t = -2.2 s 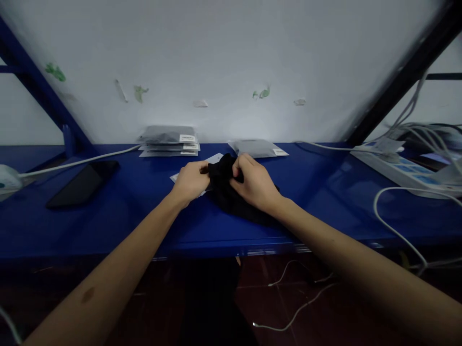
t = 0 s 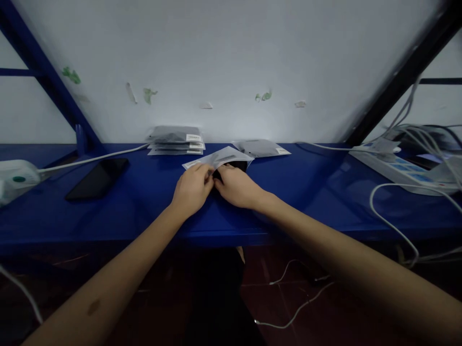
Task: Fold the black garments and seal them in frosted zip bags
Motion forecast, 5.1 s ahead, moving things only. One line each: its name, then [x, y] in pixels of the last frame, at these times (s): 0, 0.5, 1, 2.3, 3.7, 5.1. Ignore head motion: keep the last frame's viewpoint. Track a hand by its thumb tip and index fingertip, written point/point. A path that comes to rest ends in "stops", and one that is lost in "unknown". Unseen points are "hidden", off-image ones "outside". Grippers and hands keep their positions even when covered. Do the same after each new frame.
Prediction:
black garment: [230, 171] [227, 175] [223, 173] [243, 170] hidden hidden
frosted zip bag: [219, 160] [222, 160] [218, 162] [228, 166] [228, 163] [235, 174]
left hand: [209, 179]/[214, 175] [222, 181]/[209, 172] [203, 175]/[201, 171] [214, 187]/[220, 174] [224, 181]/[226, 182] [234, 191]/[235, 188]
right hand: [217, 179]/[213, 178] [243, 177]/[235, 162] [245, 172]/[241, 167] [262, 160]/[256, 158] [229, 182]/[226, 181] [267, 169]/[262, 168]

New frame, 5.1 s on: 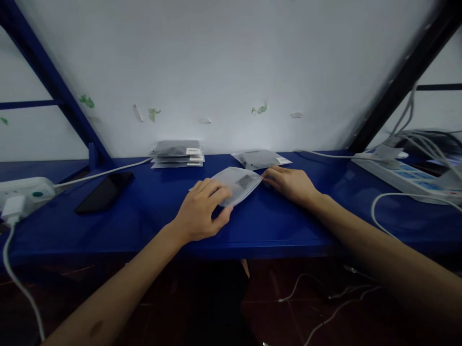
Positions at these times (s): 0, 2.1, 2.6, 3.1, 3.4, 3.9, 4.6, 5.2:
frosted zip bag: [235, 184] hidden hidden [173, 142] stops
frosted zip bag: [260, 159] [260, 159] [260, 159] [260, 159] [260, 159] [258, 159] [238, 170] [240, 193]
right hand: [267, 179]/[262, 178] [276, 176]/[269, 178] [275, 176]/[268, 179] [276, 177]/[268, 178] [280, 175]/[273, 176] [274, 168]/[283, 159] [241, 190]/[239, 191] [259, 166]/[259, 171]

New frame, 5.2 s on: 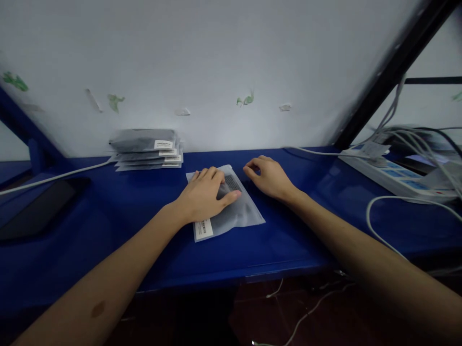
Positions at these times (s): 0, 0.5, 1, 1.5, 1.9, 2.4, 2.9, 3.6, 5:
frosted zip bag: [224, 202] [236, 208] [235, 207] [232, 204] [233, 202] [235, 203] [233, 203] [226, 200] [186, 190]
black garment: [225, 198] [238, 204] [236, 206] [234, 204] [232, 203] [234, 204] [238, 202] [262, 179] [245, 180]
left hand: [239, 193]/[226, 187] [251, 207]/[243, 182] [249, 202]/[242, 184] [247, 200]/[239, 181] [238, 193]/[231, 176] [238, 193]/[230, 174] [239, 192]/[232, 173] [224, 186]/[220, 171] [221, 182]/[220, 175]
right hand: [246, 168]/[245, 173] [245, 168]/[245, 177] [253, 192]/[259, 204] [266, 203]/[268, 213] [248, 173]/[247, 176] [245, 173]/[244, 177] [238, 184]/[237, 186] [270, 166]/[275, 160] [231, 187]/[238, 179]

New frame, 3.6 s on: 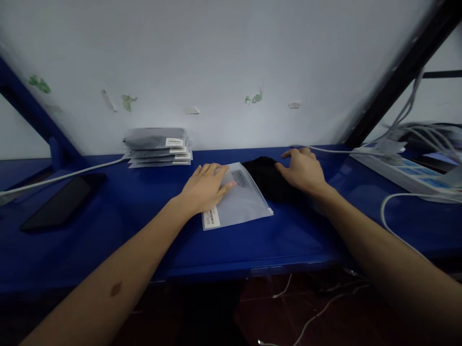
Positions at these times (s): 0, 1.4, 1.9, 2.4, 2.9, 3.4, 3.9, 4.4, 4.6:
frosted zip bag: [235, 196] [195, 188] [194, 186] [190, 187] [177, 192] [159, 193] [157, 192] [156, 192] [149, 192]
black garment: [270, 177] [254, 176] [260, 178] [262, 177] [254, 167] [250, 175] [242, 175] [240, 176] [238, 177]
left hand: [233, 182]/[228, 168] [230, 178]/[228, 172] [237, 185]/[233, 188] [241, 186]/[239, 187] [228, 175]/[219, 183] [213, 175]/[206, 184] [204, 175]/[209, 173] [201, 175]/[206, 172] [198, 176]/[202, 171]
right hand: [278, 164]/[283, 158] [240, 184]/[246, 176] [240, 180]/[247, 173] [250, 176]/[245, 167] [280, 151]/[285, 132] [292, 158]/[300, 148] [279, 167]/[277, 168] stops

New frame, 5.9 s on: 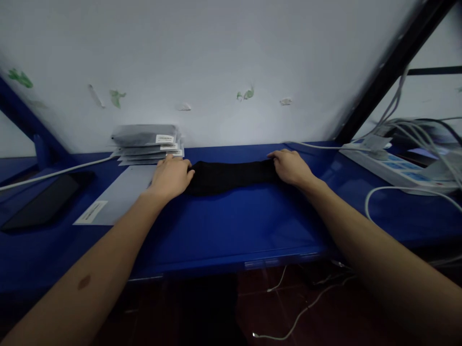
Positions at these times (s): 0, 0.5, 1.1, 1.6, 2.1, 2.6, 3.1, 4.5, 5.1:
black garment: [231, 176] [230, 173] [238, 187] [243, 192] stops
left hand: [193, 170]/[191, 169] [187, 162]/[190, 160] [199, 181]/[208, 177] [203, 170]/[206, 168] [205, 177]/[205, 174] [211, 181]/[212, 176] [208, 177]/[208, 177] [213, 177]/[212, 169] [212, 176]/[212, 170]
right hand: [277, 159]/[268, 157] [279, 153]/[277, 152] [318, 176]/[315, 173] [298, 189]/[298, 194] [268, 166]/[268, 171] [266, 177]/[264, 176] [273, 175]/[266, 173] [267, 165]/[259, 163] [268, 164]/[261, 165]

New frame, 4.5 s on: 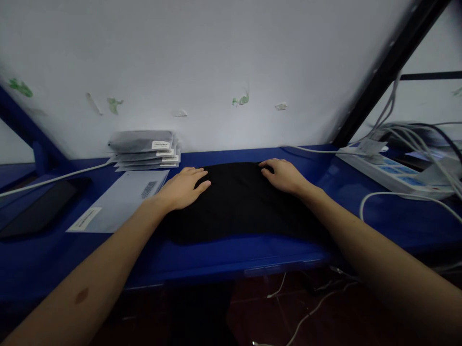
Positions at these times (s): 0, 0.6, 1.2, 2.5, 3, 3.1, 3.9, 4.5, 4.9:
black garment: [238, 201] [239, 201] [237, 203] [235, 207] [237, 208] [238, 209] [237, 213] stops
left hand: [209, 183]/[208, 174] [208, 181]/[208, 175] [206, 183]/[208, 181] [198, 169]/[198, 167] [196, 175]/[200, 169] [201, 174]/[203, 174] [204, 183]/[206, 179] stops
right hand: [264, 170]/[256, 168] [264, 169]/[258, 170] [264, 169]/[259, 172] [270, 163]/[264, 161] [273, 162]/[267, 162] [271, 159]/[266, 166] [259, 172]/[260, 176] stops

